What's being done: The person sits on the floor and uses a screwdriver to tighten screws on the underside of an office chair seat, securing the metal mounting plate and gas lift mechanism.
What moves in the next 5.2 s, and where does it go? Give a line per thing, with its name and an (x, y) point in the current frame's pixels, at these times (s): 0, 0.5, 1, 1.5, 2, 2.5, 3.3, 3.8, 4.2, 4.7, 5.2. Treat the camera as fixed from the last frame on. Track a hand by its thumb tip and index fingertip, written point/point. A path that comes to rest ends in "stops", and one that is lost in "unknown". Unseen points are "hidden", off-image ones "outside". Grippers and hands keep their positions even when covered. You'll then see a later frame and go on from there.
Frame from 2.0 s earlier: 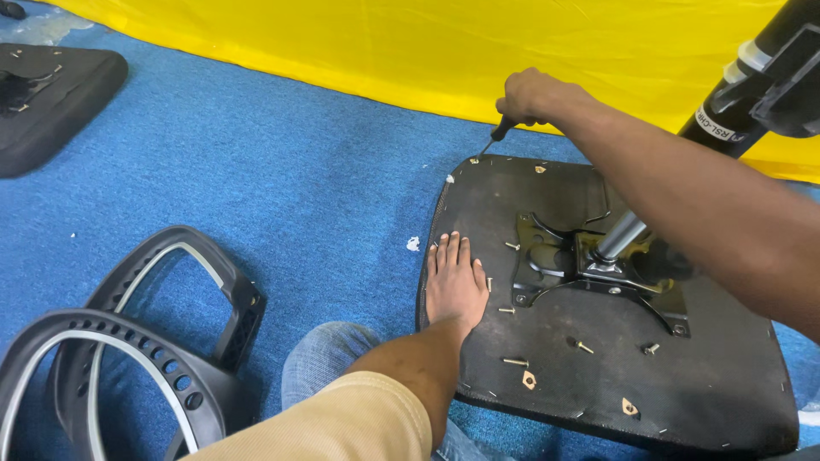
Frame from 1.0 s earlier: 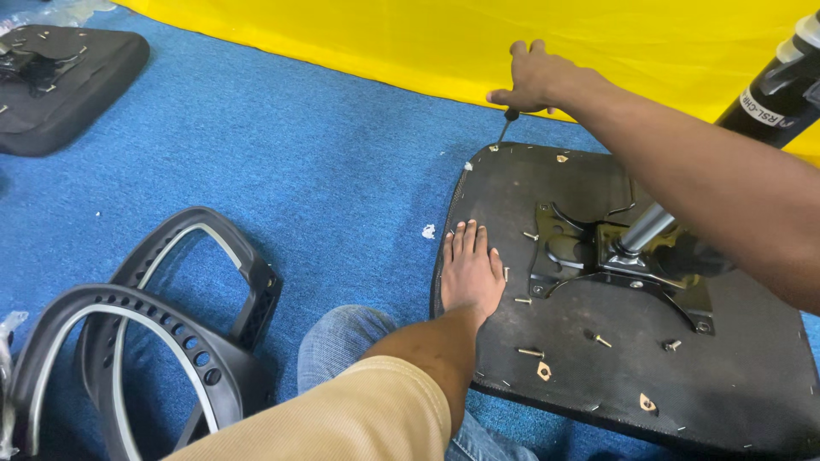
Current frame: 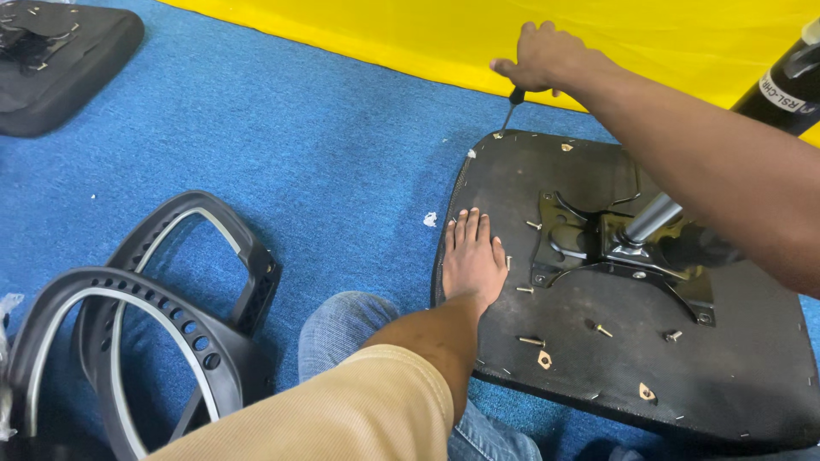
right hand: (506, 66)/(530, 62) (517, 70)/(545, 78) (514, 61)/(537, 71) (516, 53)/(544, 60) (529, 59)/(547, 55) (512, 58)/(526, 64) (520, 58)/(548, 61) (519, 54)/(536, 63) (526, 54)/(542, 73) (524, 62)/(542, 64) (528, 60)/(540, 66)

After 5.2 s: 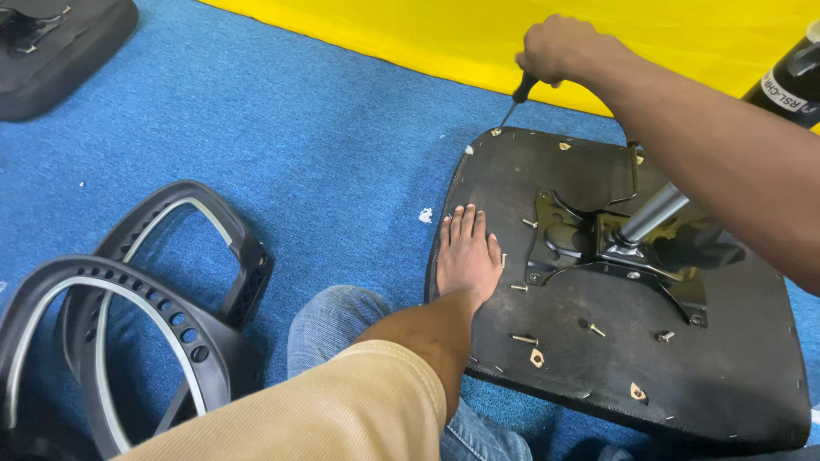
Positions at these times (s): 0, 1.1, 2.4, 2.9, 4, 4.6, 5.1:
right hand: (527, 61)/(539, 67) (513, 83)/(512, 63) (535, 66)/(540, 49) (532, 63)/(538, 47) (545, 72)/(525, 57) (541, 74)/(524, 67) (527, 56)/(546, 60)

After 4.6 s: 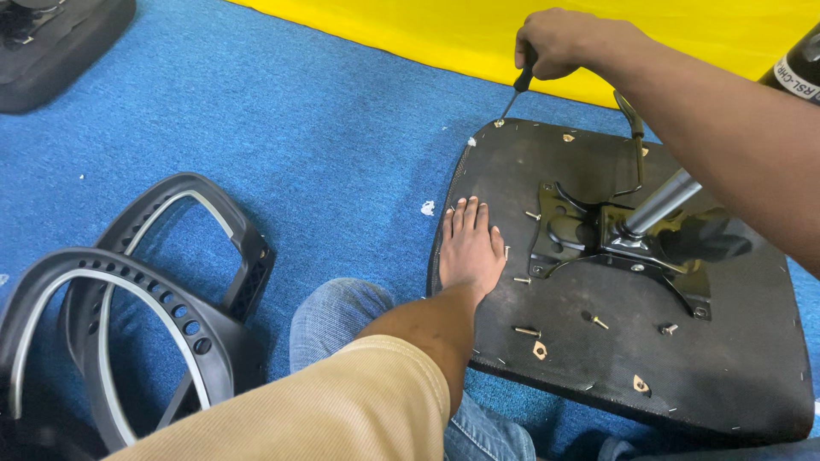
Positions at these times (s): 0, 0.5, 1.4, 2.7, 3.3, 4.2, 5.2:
right hand: (543, 70)/(526, 63) (530, 51)/(548, 56) (508, 64)/(535, 59) (519, 63)/(533, 37) (526, 47)/(553, 56) (521, 45)/(551, 56) (519, 62)/(529, 47)

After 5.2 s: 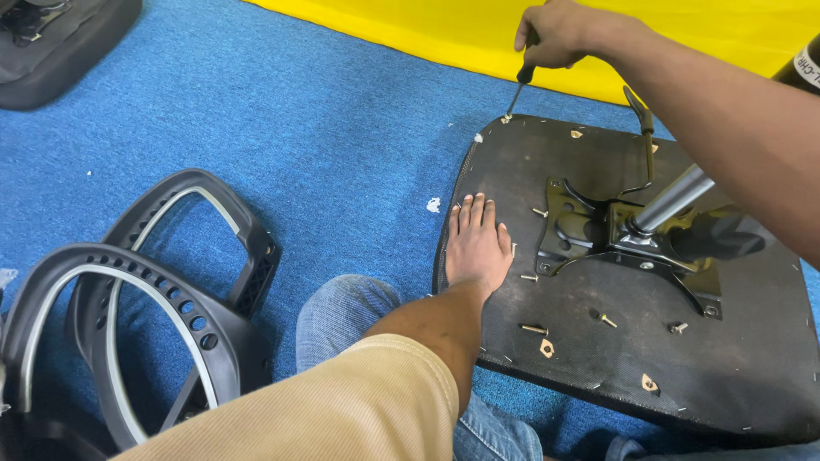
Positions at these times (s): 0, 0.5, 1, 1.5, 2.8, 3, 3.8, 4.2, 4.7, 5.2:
black-handled screwdriver: (525, 74) (525, 76) (533, 77) (528, 79) (529, 66) (539, 65) (534, 69) stops
right hand: (526, 60)/(535, 45) (522, 54)/(544, 46) (543, 52)/(561, 57) (536, 61)/(542, 55) (535, 42)/(542, 32) (552, 36)/(555, 32) (544, 50)/(547, 29) (542, 50)/(542, 32) (538, 59)/(538, 46) (536, 54)/(538, 49)

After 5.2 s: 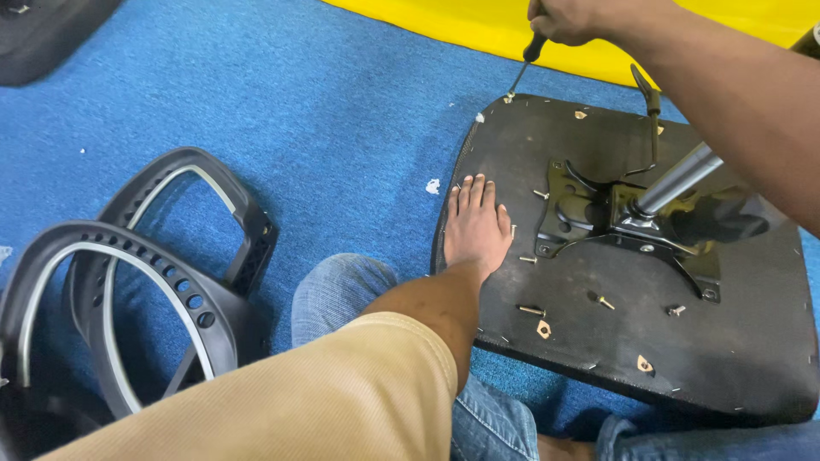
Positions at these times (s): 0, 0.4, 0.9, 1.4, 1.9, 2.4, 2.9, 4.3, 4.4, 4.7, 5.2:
right hand: (537, 31)/(540, 26) (535, 49)/(541, 48) (553, 8)/(557, 20) (548, 18)/(548, 28) (543, 17)/(554, 31) (536, 21)/(550, 31) (539, 21)/(560, 31) (555, 16)/(559, 25) (554, 11)/(560, 15) (549, 19)/(562, 12) (558, 1)/(561, 11)

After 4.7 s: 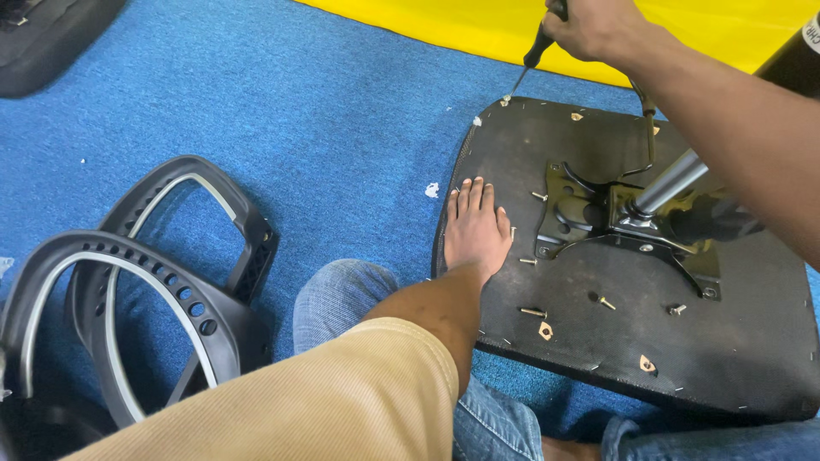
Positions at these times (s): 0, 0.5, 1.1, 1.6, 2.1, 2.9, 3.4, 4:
black-handled screwdriver: (533, 56) (538, 45) (535, 69) (556, 86) (560, 87) (556, 94) (555, 92) (549, 96)
small silver screw: (506, 99) (508, 93) (481, 104) stops
right hand: (547, 24)/(560, 18) (556, 7)/(559, 17) (551, 24)/(562, 35) (578, 40)/(596, 54) (567, 43)/(591, 59) (563, 51)/(583, 68) (567, 51)/(588, 81) (556, 55)/(577, 72)

